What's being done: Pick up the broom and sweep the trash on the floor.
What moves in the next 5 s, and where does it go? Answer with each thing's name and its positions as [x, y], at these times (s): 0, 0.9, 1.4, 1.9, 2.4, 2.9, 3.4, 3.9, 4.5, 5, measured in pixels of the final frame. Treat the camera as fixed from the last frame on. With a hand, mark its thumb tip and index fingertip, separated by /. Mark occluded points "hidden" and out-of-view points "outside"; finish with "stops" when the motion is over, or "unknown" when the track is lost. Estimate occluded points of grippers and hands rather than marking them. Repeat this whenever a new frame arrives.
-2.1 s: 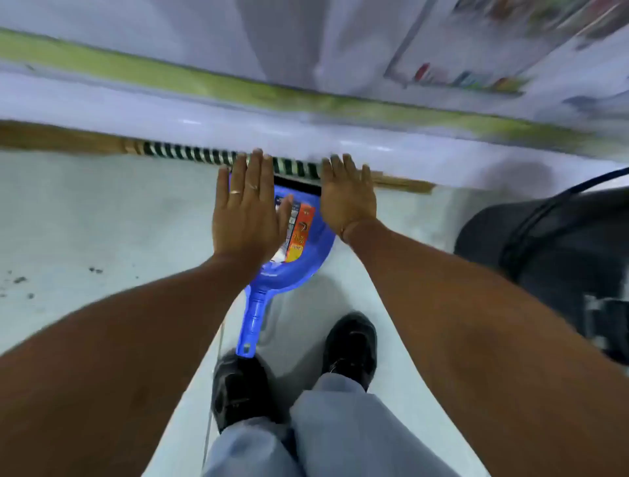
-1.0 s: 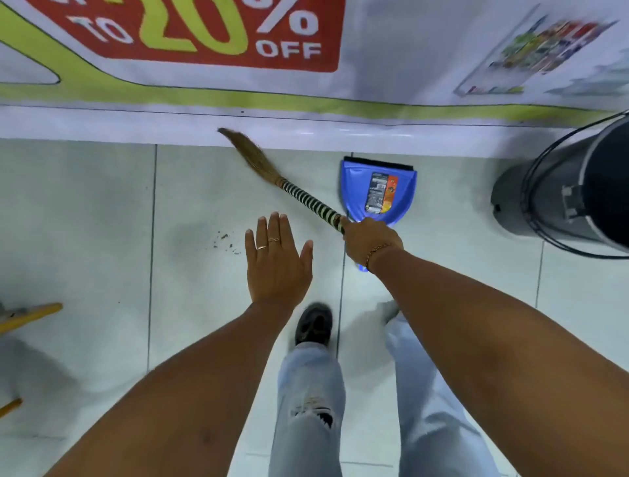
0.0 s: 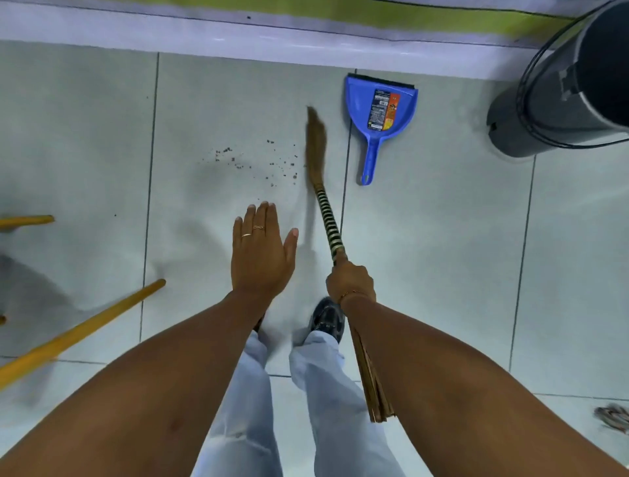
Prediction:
straw broom with striped handle: [331, 228] [276, 292] [215, 264] [197, 246] [272, 249] [222, 217] [228, 248] [178, 290] [154, 250] [172, 241]
small pile of brown crumbs: [260, 162] [260, 162] [226, 161] [187, 163] [187, 163] [187, 163] [187, 163] [187, 163] [192, 157] [192, 155]
left hand: [289, 231]/[264, 205] [186, 279]/[167, 252] [134, 258]/[116, 230] [129, 269]/[111, 244] [144, 280]/[130, 258] [126, 267]/[108, 242] [118, 278]/[98, 253] [86, 259]/[67, 232] [76, 240]/[56, 214] [101, 246]/[81, 220]
right hand: [334, 268]/[337, 247] [267, 331]/[280, 317] [201, 302]/[215, 291] [186, 302]/[206, 282] [261, 276]/[274, 268] [232, 247]/[240, 240] [230, 306]/[243, 279] [162, 326]/[173, 322] [135, 283]/[147, 281] [165, 296]/[186, 276]

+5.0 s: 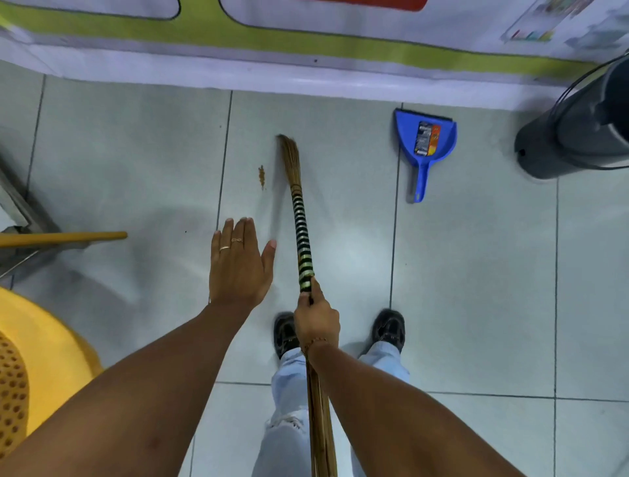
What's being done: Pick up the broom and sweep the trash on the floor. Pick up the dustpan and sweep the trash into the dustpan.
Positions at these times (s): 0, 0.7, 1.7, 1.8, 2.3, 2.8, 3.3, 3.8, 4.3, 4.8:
straw broom with striped handle: [303, 241] [532, 152] [470, 167] [470, 167] [399, 145] [307, 155] [316, 196] [328, 218] [327, 227] [309, 202]
blue plastic dustpan: [426, 142] [426, 142] [428, 141] [427, 143] [328, 107] [243, 180] [244, 213] [241, 207] [237, 207] [247, 191]
small pile of brown crumbs: [261, 177] [261, 177] [261, 177] [261, 177] [261, 177] [261, 177] [261, 177] [261, 177] [244, 197] [249, 192]
left hand: [272, 240]/[247, 219] [504, 146]/[480, 131] [422, 175]/[405, 161] [417, 176]/[404, 168] [341, 170]/[323, 164] [229, 235]/[219, 230] [233, 248]/[220, 244] [221, 237]/[207, 224] [217, 237]/[202, 223] [245, 235]/[234, 228]
right hand: [307, 287]/[313, 273] [524, 177]/[511, 189] [455, 196]/[456, 201] [455, 196]/[456, 200] [392, 171]/[395, 184] [319, 177]/[328, 177] [325, 219]/[329, 211] [344, 239]/[344, 233] [345, 245]/[344, 239] [326, 229]/[327, 216]

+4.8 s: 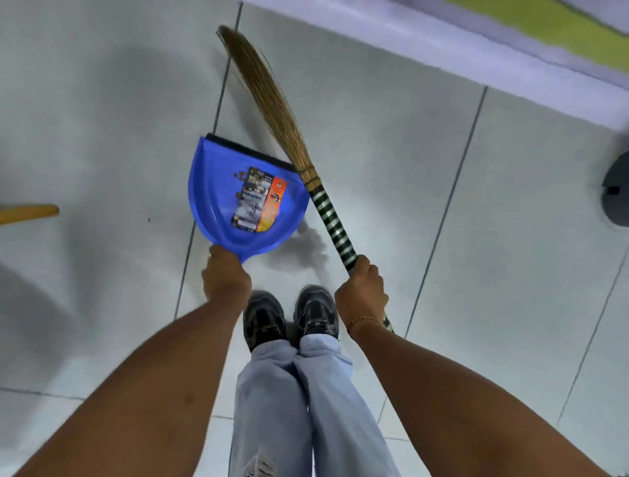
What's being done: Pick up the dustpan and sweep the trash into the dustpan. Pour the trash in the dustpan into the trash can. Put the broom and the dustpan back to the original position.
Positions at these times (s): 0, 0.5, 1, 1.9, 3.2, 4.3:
straw broom with striped handle: [337, 233] [612, 154] outside outside [610, 13] [601, 55]
blue plastic dustpan: [246, 200] [399, 110] outside outside [531, 113] [613, 124]
small pile of brown crumbs: [246, 182] [342, 88] outside hidden hidden hidden
left hand: [233, 270]/[218, 254] [381, 222]/[352, 199] outside outside [511, 166]/[502, 150] [601, 165]/[586, 156]
right hand: [358, 285]/[360, 260] [611, 224]/[611, 178] outside outside [613, 27]/[592, 21] outside/[628, 183]

